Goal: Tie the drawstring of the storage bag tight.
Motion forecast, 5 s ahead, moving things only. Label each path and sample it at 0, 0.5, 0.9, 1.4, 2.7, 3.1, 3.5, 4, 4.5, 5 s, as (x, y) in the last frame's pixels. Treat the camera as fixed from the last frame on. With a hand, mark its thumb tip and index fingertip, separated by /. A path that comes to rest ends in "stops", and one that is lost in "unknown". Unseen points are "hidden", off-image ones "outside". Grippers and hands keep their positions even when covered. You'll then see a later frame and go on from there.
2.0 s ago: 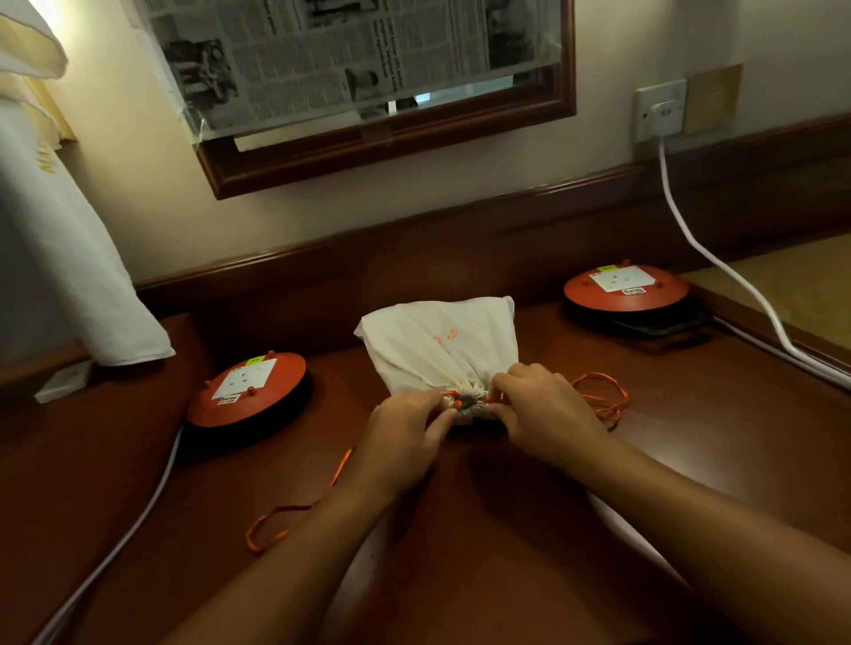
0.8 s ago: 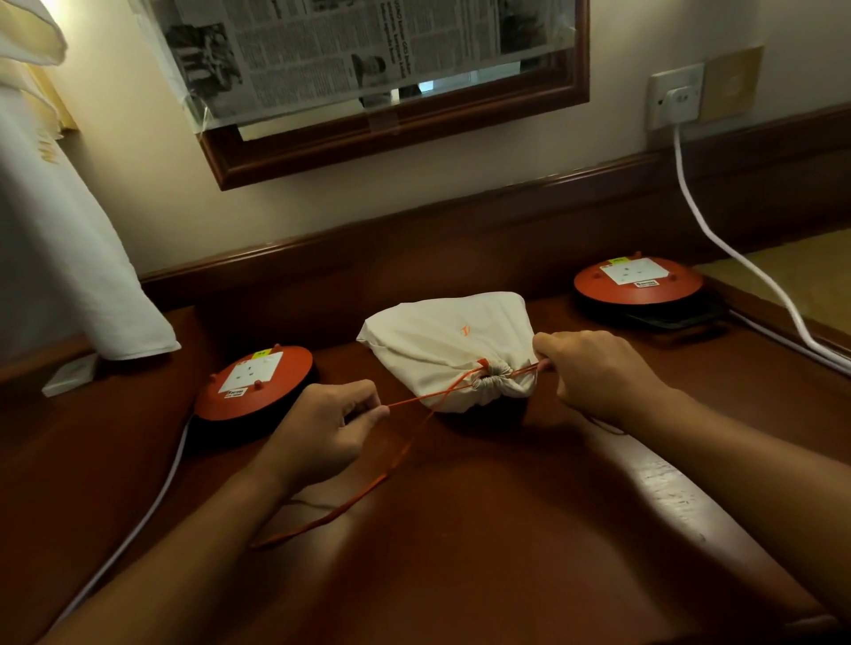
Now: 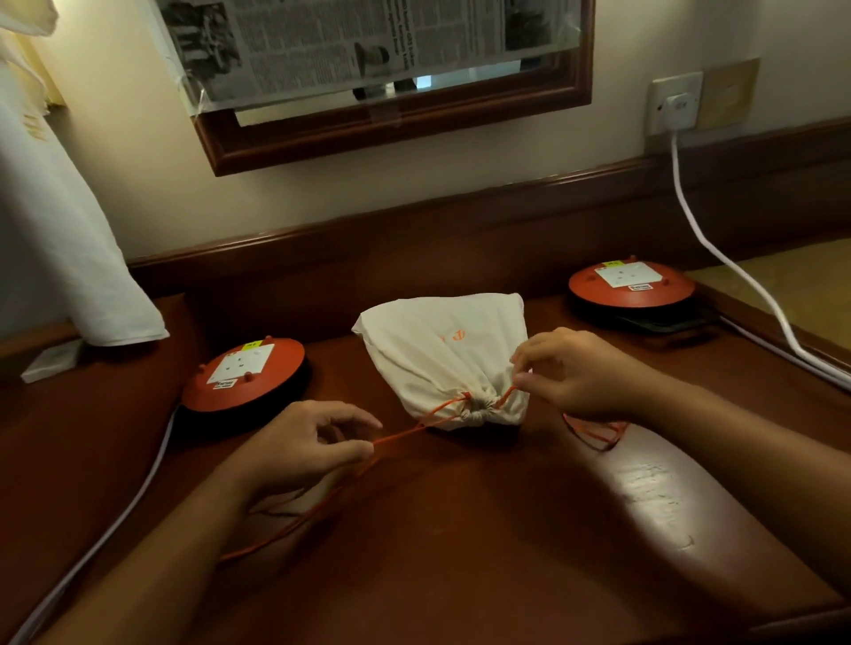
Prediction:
white cloth bag with orange drawstring: (449, 354) (455, 356) (456, 350) (462, 347) (461, 359) (462, 357) (452, 350) (458, 343) (452, 329) (455, 327)
left hand: (373, 445)/(383, 430) (393, 318)/(380, 331) (402, 328)/(392, 318) (401, 322)/(389, 305) (379, 306)/(367, 327) (393, 311)/(389, 325) (387, 298)/(368, 305) (430, 332)/(420, 318) (444, 351)/(432, 331) (454, 386)/(442, 350)
right hand: (516, 378)/(514, 382) (481, 307)/(513, 289) (492, 317)/(505, 302) (504, 301)/(507, 287) (424, 306)/(433, 288) (423, 304)/(431, 287) (425, 292)/(435, 278) (459, 326)/(447, 301) (470, 337)/(469, 316) (476, 364)/(471, 347)

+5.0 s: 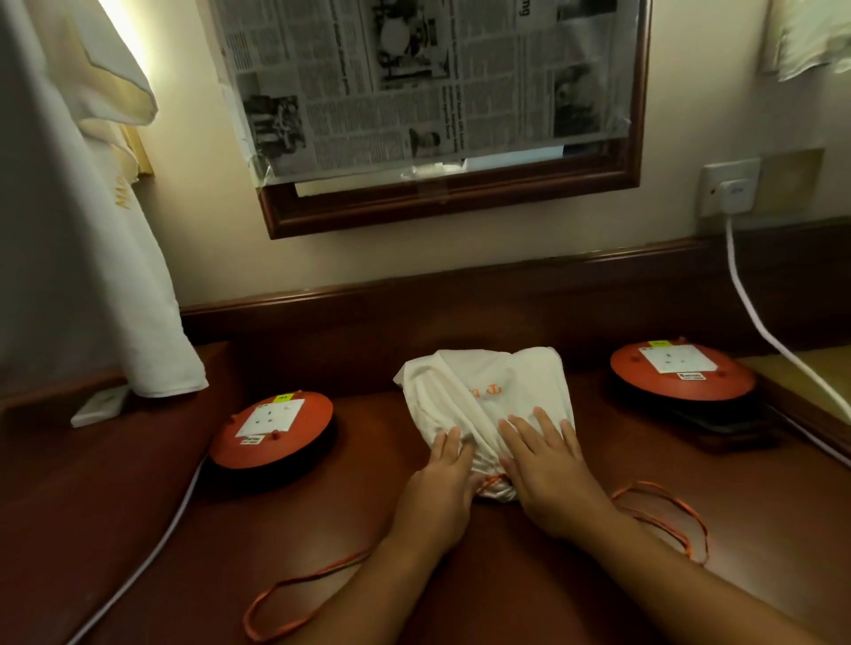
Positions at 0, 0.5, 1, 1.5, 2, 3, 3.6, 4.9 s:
white cloth bag with orange drawstring: (487, 406) (493, 418) (496, 415) (497, 415) (497, 410) (493, 425) stops
left hand: (482, 471)/(472, 428) (503, 499)/(490, 474) (494, 459)/(493, 468) (507, 479)/(498, 475) (500, 464)/(483, 464) (464, 471)/(453, 460) (423, 455)/(388, 484) (488, 481)/(483, 480)
right hand: (507, 453)/(503, 428) (537, 504)/(551, 485) (553, 481)/(562, 482) (551, 484)/(552, 485) (551, 467)/(567, 469) (563, 459)/(593, 457) (579, 437)/(620, 448) (550, 477)/(557, 467)

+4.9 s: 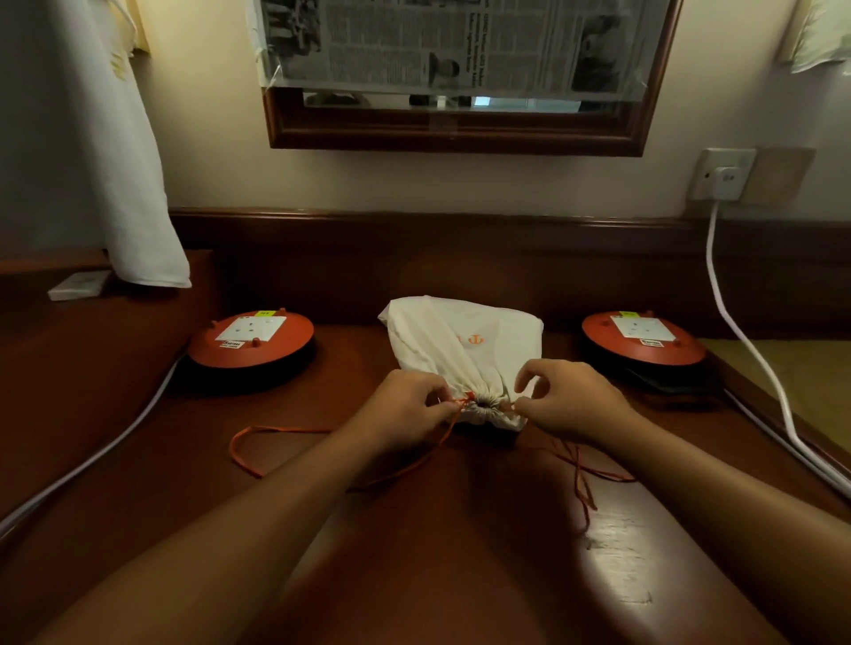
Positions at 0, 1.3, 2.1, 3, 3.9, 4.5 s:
left hand: (457, 401)/(452, 401) (412, 374)/(404, 380) (391, 405)/(409, 388) (462, 398)/(443, 416) (475, 460)/(471, 460) (490, 474)/(490, 461)
right hand: (513, 402)/(520, 395) (524, 383)/(544, 397) (528, 406)/(538, 416) (499, 406)/(517, 415) (502, 460)/(517, 481) (522, 482)/(510, 478)

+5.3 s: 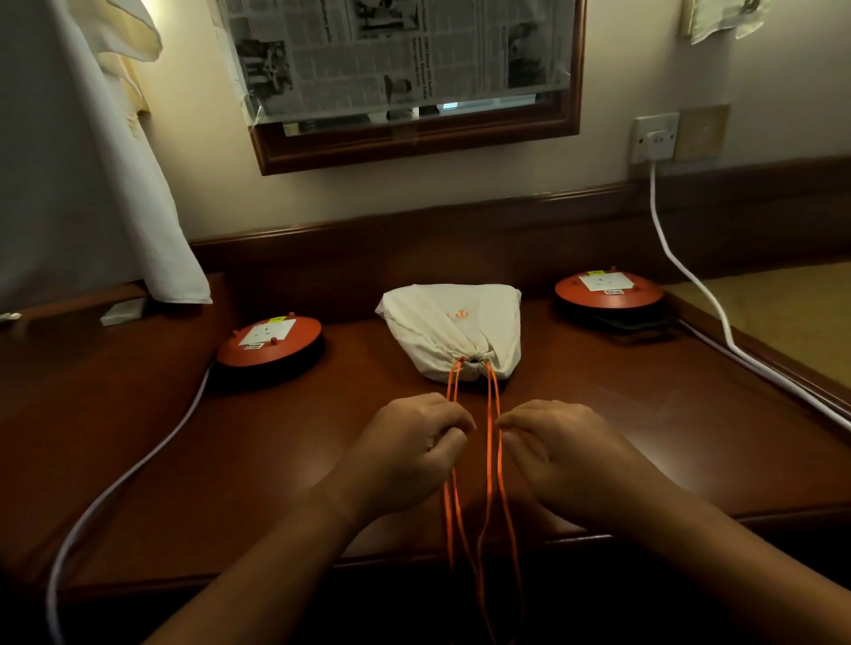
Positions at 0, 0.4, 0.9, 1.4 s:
left hand: (461, 423)/(477, 428) (459, 402)/(472, 384) (470, 425)/(463, 396) (470, 422)/(464, 393)
right hand: (505, 436)/(490, 429) (502, 413)/(491, 391) (488, 431)/(487, 394) (488, 431)/(486, 395)

